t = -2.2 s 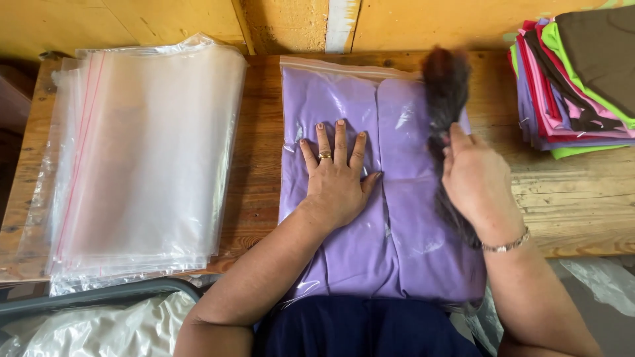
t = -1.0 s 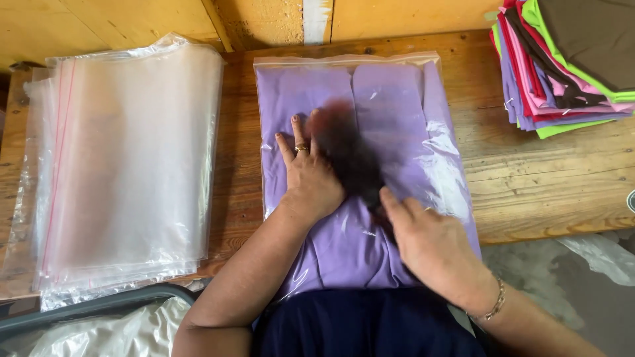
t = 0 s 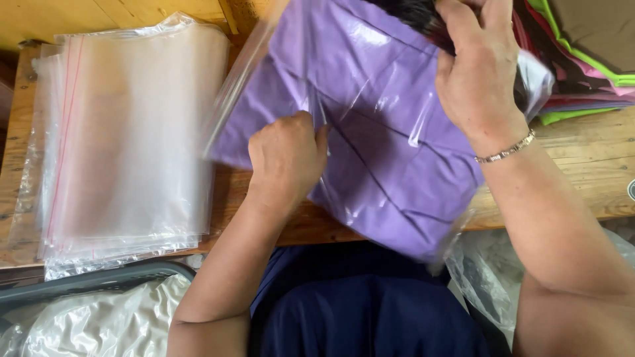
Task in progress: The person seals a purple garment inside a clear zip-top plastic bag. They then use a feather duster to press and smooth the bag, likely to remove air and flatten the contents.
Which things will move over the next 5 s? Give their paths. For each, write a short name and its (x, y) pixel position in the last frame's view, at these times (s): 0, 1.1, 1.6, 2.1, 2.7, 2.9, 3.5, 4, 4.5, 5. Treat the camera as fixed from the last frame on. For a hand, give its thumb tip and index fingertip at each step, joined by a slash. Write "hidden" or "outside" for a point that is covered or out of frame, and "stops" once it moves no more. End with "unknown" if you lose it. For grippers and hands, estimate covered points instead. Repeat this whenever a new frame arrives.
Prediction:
purple garment in clear zip-top bag: (372, 111) (358, 163) (352, 166) (351, 163) (347, 163) (351, 164) (349, 106) stops
dark feather duster: (442, 25) (376, 167) (464, 131) (492, 117) (465, 104) (487, 116) (439, 32) (345, 122) (433, 92) (450, 95)
left hand: (323, 131)/(303, 142) (342, 153)/(329, 121) (353, 138)/(335, 102) (342, 131)/(325, 95) (339, 127)/(325, 95) (341, 126)/(320, 96) (347, 121)/(323, 87) (332, 98)/(300, 62) (335, 103)/(301, 65) (338, 108)/(310, 65)
right hand: (454, 55)/(439, 1) (404, 208)/(393, 179) (461, 171)/(470, 140) (487, 138)/(492, 114) (461, 129)/(476, 125) (482, 124)/(483, 125) (446, 45)/(459, 38) (358, 159)/(354, 133) (427, 119)/(435, 90) (447, 125)/(457, 105)

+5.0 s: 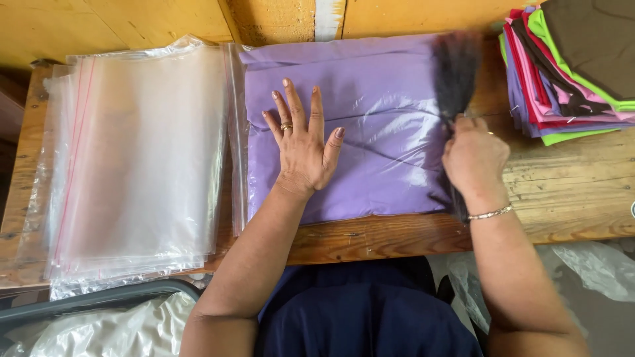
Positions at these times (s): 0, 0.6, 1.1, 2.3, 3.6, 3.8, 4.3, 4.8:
purple garment in clear zip-top bag: (357, 129) (358, 129) (349, 143) (360, 148) stops
dark feather duster: (452, 114) (389, 135) (471, 146) (367, 143) (449, 141) (355, 173) (469, 140) (441, 141)
left hand: (343, 128)/(316, 87) (341, 130)/(312, 89) (359, 159)/(327, 124) (327, 122)/(295, 84) (340, 124)/(309, 88) (338, 123)/(304, 86) (340, 124)/(311, 92) (338, 124)/(310, 91)
right hand: (450, 143)/(459, 123) (398, 167)/(398, 139) (465, 156)/(479, 156) (374, 168)/(370, 138) (447, 164)/(454, 132) (369, 200)/(357, 174) (463, 161)/(475, 133) (443, 160)/(445, 132)

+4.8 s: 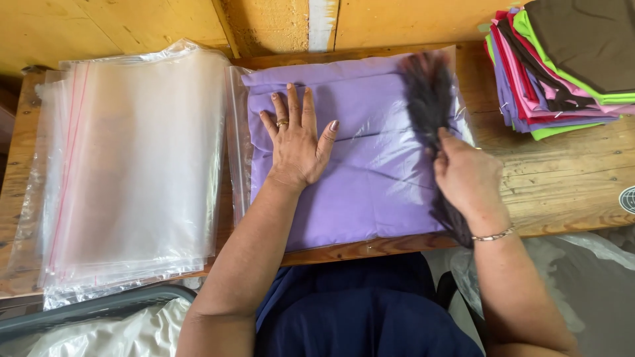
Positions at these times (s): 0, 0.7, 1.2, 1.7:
purple garment in clear zip-top bag: (357, 151) (355, 150) (355, 155) (357, 177)
dark feather duster: (437, 139) (419, 125) (476, 142) (475, 224)
left hand: (336, 123)/(307, 92) (340, 125)/(307, 95) (353, 129)/(307, 132) (381, 173)/(340, 133)
right hand: (440, 157)/(440, 129) (425, 144)/(426, 116) (471, 141)/(472, 134) (470, 214)/(469, 184)

